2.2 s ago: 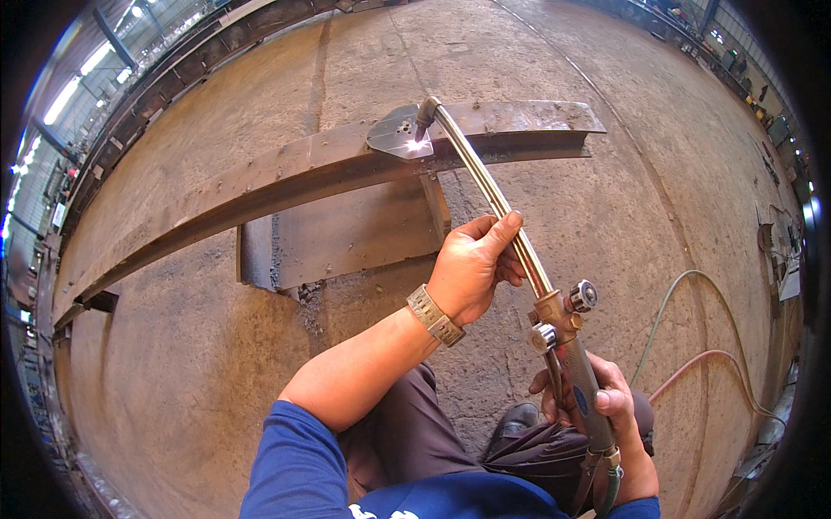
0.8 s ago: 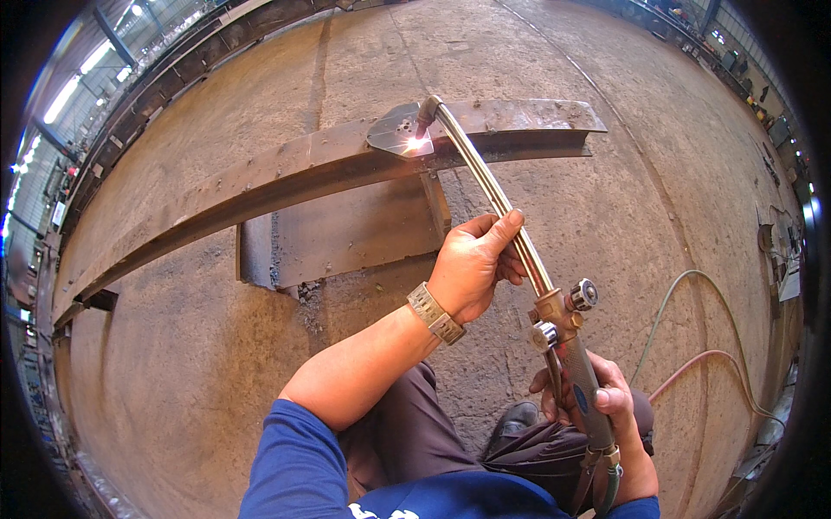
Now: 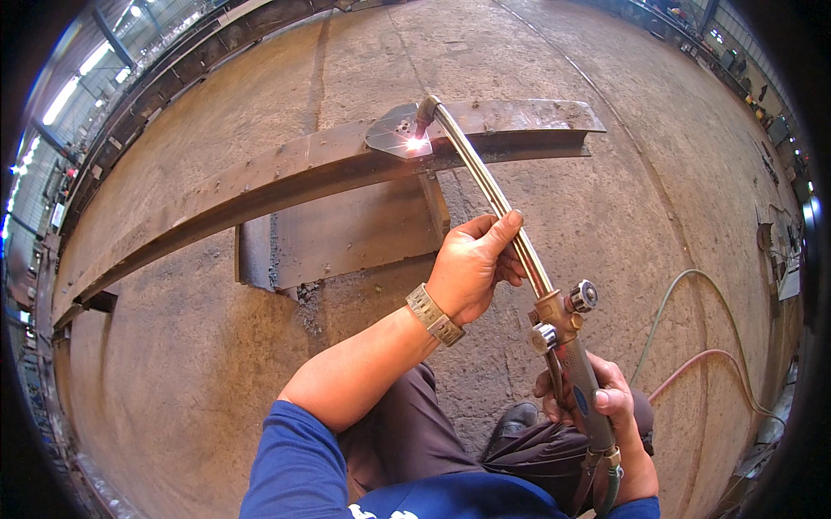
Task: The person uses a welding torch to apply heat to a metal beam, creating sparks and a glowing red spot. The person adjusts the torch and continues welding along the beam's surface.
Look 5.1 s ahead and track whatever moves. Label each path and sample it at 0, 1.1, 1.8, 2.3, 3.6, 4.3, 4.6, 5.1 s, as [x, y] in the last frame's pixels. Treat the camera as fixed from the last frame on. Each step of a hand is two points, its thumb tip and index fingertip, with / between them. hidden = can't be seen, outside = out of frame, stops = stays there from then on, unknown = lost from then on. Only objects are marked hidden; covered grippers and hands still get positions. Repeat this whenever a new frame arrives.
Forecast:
right hand: [604, 395]/[547, 353] [604, 396]/[547, 352] [608, 394]/[549, 353] [624, 388]/[559, 349] [626, 383]/[559, 343] stops

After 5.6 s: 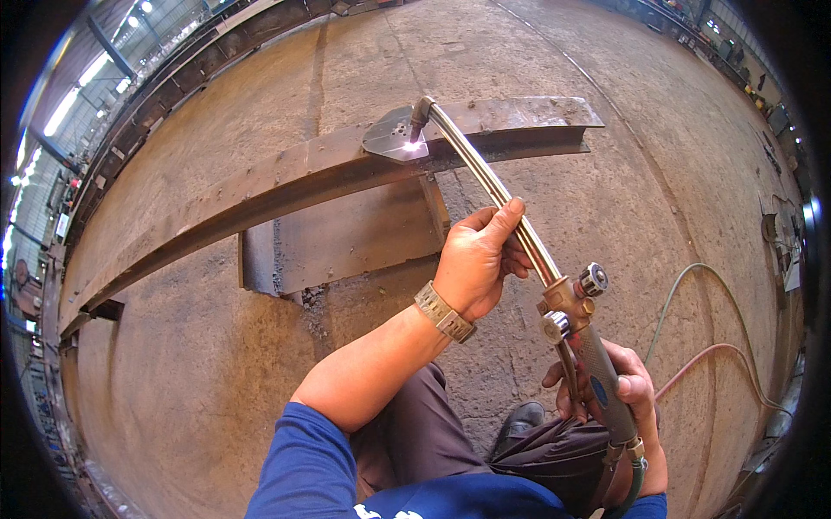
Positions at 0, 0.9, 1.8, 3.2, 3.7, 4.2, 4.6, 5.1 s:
gas cutting torch: [552, 276] [552, 278] [552, 279] [561, 279] stops
left hand: [514, 204]/[519, 219] [514, 204]/[521, 221] [512, 202]/[519, 226] [532, 207]/[535, 228] stops
right hand: [629, 381]/[562, 344] [629, 383]/[560, 347] [628, 383]/[561, 346] [628, 373]/[572, 346] [635, 370]/[579, 344] [635, 368]/[582, 350] [636, 369]/[583, 342] [635, 366]/[581, 338]

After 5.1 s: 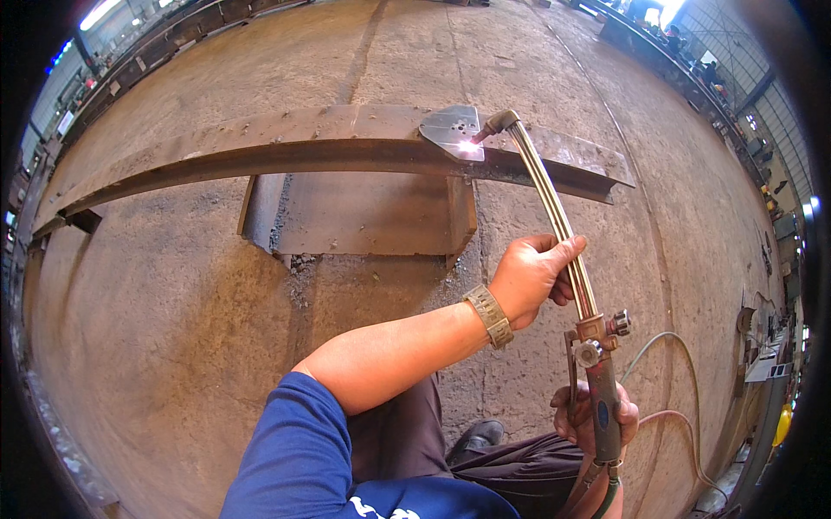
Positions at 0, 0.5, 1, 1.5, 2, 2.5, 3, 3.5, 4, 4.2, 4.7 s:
left hand: [579, 239]/[573, 260] [576, 239]/[572, 258] [565, 234]/[567, 252] [566, 233]/[565, 247] [560, 228]/[558, 243] stops
right hand: [628, 403]/[581, 369] [628, 408]/[584, 376] [636, 402]/[581, 354] [633, 409]/[574, 349] stops

